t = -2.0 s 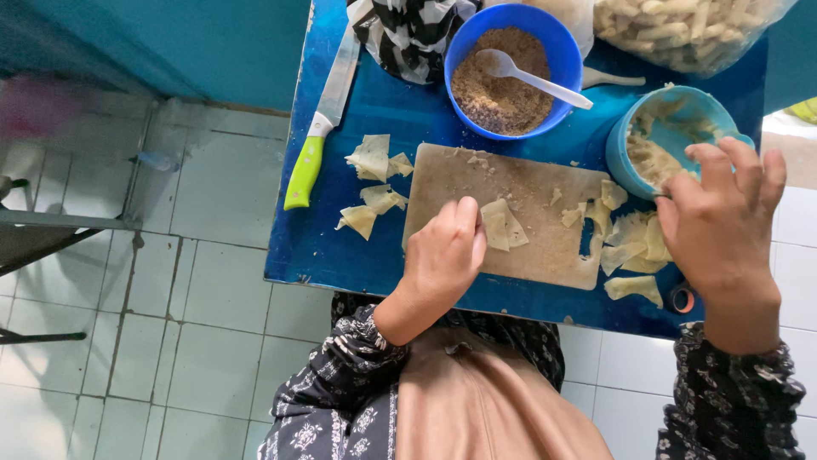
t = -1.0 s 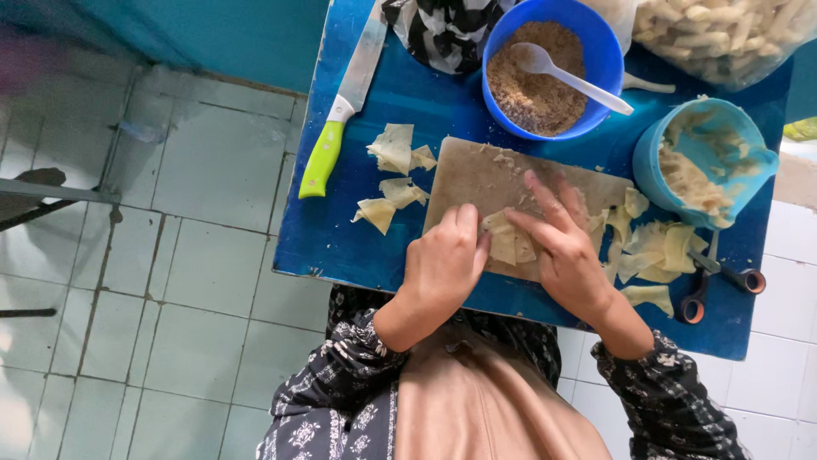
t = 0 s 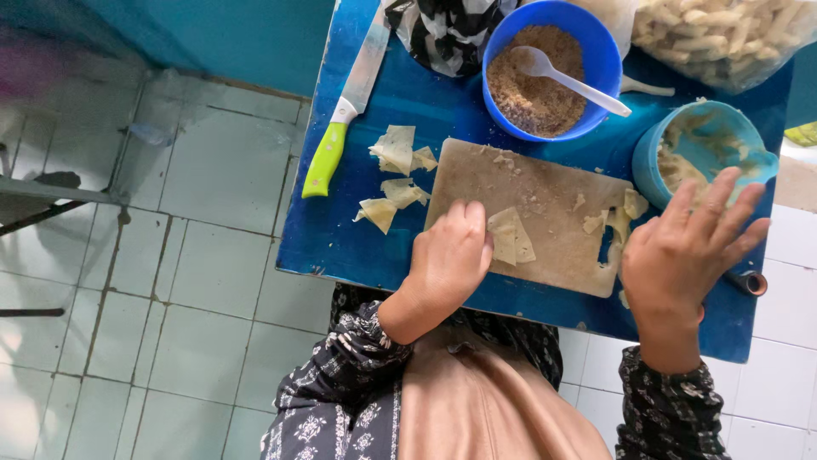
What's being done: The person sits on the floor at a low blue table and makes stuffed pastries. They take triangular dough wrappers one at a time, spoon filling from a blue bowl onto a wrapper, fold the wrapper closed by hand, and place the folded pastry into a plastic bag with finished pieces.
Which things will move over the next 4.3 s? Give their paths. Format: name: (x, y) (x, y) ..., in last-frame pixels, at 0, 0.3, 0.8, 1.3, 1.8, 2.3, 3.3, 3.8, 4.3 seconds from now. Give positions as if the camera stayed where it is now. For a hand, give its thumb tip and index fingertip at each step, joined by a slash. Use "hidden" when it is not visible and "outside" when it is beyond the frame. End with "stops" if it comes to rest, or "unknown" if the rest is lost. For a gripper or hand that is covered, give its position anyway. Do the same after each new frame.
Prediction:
white plastic spoon: (567, 80) (567, 80) (560, 68) (569, 77) (559, 249) (529, 274) (563, 87) stops
left hand: (487, 234)/(476, 227) (487, 237)/(483, 231) (491, 241)/(485, 227) (487, 234)/(488, 225) (482, 235)/(480, 226) (485, 233)/(485, 226) (495, 247)/(493, 243) (496, 246)/(503, 230) (478, 257)/(492, 244)
right hand: (660, 230)/(675, 194) (626, 194)/(645, 176) (595, 76)/(587, 69) (643, 91)/(618, 84) (628, 274)/(608, 258) (564, 325)/(553, 312) (527, 252)/(535, 249) (517, 253)/(519, 241) (513, 258)/(516, 249)

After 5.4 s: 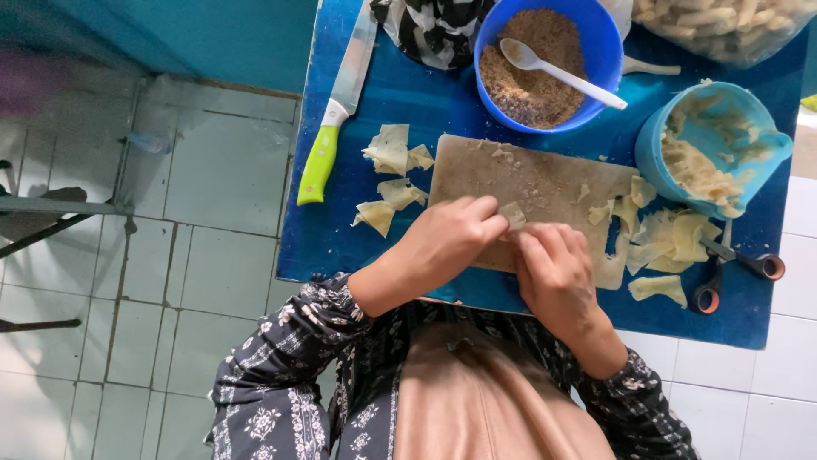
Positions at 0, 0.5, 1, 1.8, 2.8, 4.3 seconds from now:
triangular dough wrapper: (513, 218) (512, 216) (519, 215) (516, 201) hidden hidden
bunch of dough wrappers: (670, 239) (670, 239) (670, 239) (670, 239) (670, 239) (743, 240)
left hand: (488, 236)/(493, 233) (496, 225)/(489, 224) (503, 228)/(518, 204) (490, 217)/(501, 174) (368, 216)/(363, 203) (562, 268)/(577, 251)
right hand: (515, 245)/(514, 235) (518, 231)/(522, 222) (515, 235)/(516, 222) (523, 225)/(521, 201) (628, 50)/(640, 18) (742, 242)/(758, 219)

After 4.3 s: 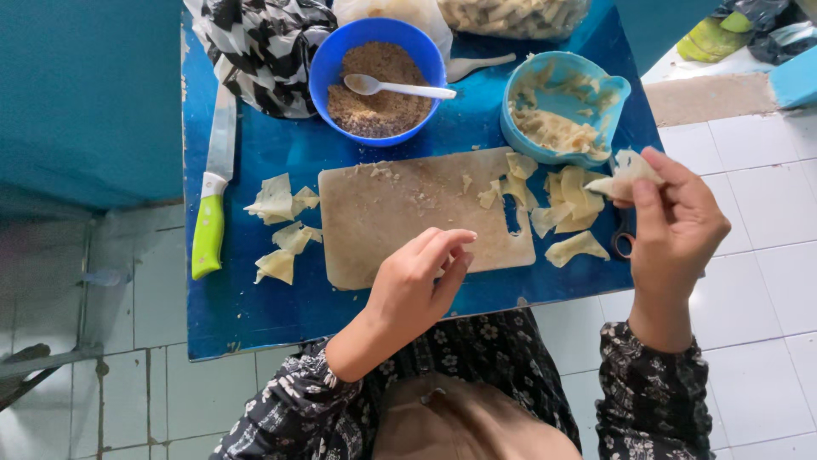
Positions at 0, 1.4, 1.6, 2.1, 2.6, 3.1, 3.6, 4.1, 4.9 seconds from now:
triangular dough wrapper: hidden hidden hidden hidden hidden (583, 202) (602, 191) (625, 200) (572, 231)
bunch of dough wrappers: (625, 178) (574, 202) (571, 197) (570, 193) (579, 200) (578, 221) (574, 239) (559, 212) (559, 212)
left hand: (467, 258)/(472, 237) (547, 228)/(572, 180) (542, 241)/(568, 207) (526, 218)/(527, 210) (563, 220)/(571, 174) (569, 225)/(574, 186) (549, 241)/(575, 217) (543, 257)/(570, 234) (553, 219)/(551, 215)
right hand: (628, 181)/(634, 156) (595, 223)/(582, 202) (596, 202)/(595, 188) (601, 185)/(604, 186) (613, 191)/(604, 191) (615, 200)/(593, 185) (626, 188)/(624, 186) (665, 182)/(659, 176) (595, 211)/(589, 207)

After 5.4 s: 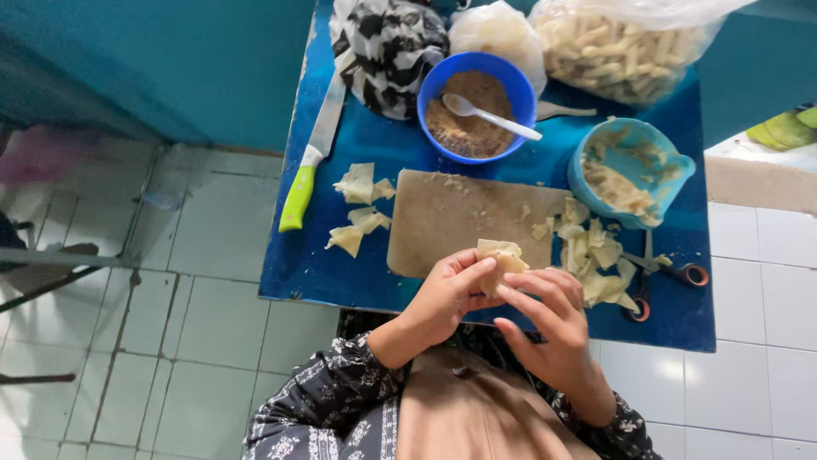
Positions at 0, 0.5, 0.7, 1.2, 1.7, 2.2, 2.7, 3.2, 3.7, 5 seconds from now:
white plastic spoon: (490, 118) (490, 118) (490, 118) (490, 118) (490, 118) (490, 118) (490, 118) (490, 118) (492, 111) (508, 242)
triangular dough wrapper: (502, 262) (481, 263) (471, 257) (458, 248) stops
left hand: (488, 260)/(506, 256) (459, 260)/(464, 244) (450, 252)/(452, 234) (438, 260)/(434, 230) (434, 263)/(426, 255) (438, 257)/(431, 243) (440, 260)/(425, 254) (432, 258)/(429, 257) (449, 259)/(434, 252) (438, 263)/(434, 236)
right hand: (502, 308)/(512, 282) (512, 263)/(508, 253) (502, 258)/(501, 244) (565, 214)/(562, 200) (612, 220)/(615, 207) (510, 257)/(473, 237) (510, 244)/(474, 216) (518, 240)/(494, 219) (517, 119)/(521, 115) (570, 244)/(545, 242)

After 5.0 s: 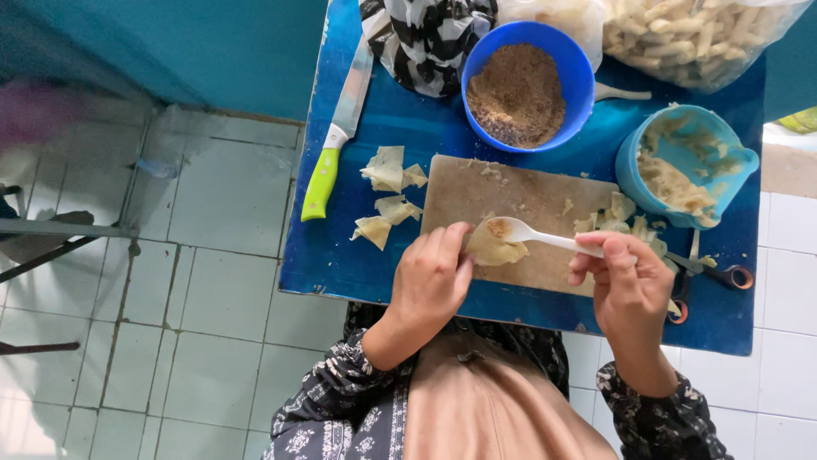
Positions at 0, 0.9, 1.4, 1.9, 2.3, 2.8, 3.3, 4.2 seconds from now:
white plastic spoon: (546, 238) (552, 108) (534, 100) stops
left hand: (470, 257)/(468, 229) (489, 251)/(483, 241) (493, 249)/(485, 248) (490, 252)/(494, 242) (491, 253)/(491, 229) (490, 251)/(499, 229) (478, 269)/(491, 252) (474, 268)/(488, 248)
right hand: (617, 244)/(587, 239) (610, 144)/(585, 116) (532, 237)/(550, 234) (528, 249)/(520, 241) (533, 245)/(514, 231) (506, 253)/(517, 207) (598, 265)/(584, 221) (504, 261)/(502, 246)

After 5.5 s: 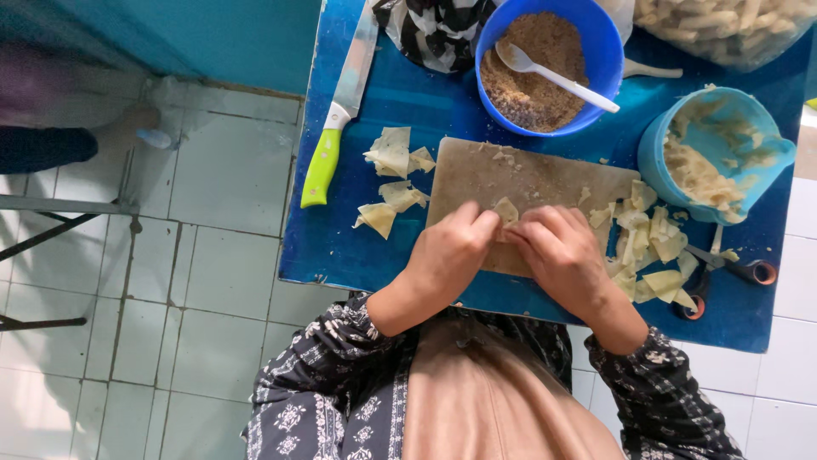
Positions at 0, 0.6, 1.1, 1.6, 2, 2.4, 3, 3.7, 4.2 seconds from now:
triangular dough wrapper: (506, 215) (505, 214) (508, 215) (501, 211) (501, 210) (501, 208) (500, 207) (494, 196) (697, 47)
left hand: (487, 234)/(491, 229) (496, 219)/(490, 211) (484, 241)/(493, 227) (487, 221)/(488, 203) (483, 243)/(491, 222) (482, 239)/(491, 223) (479, 238)/(490, 202) (446, 201)/(433, 154) (419, 203)/(399, 164)
right hand: (512, 241)/(514, 230) (517, 228)/(518, 219) (522, 241)/(521, 222) (511, 230)/(510, 217) (512, 230)/(510, 212) (513, 230)/(511, 217) (513, 229)/(512, 209) (508, 208)/(504, 191) (695, 73)/(706, 62)

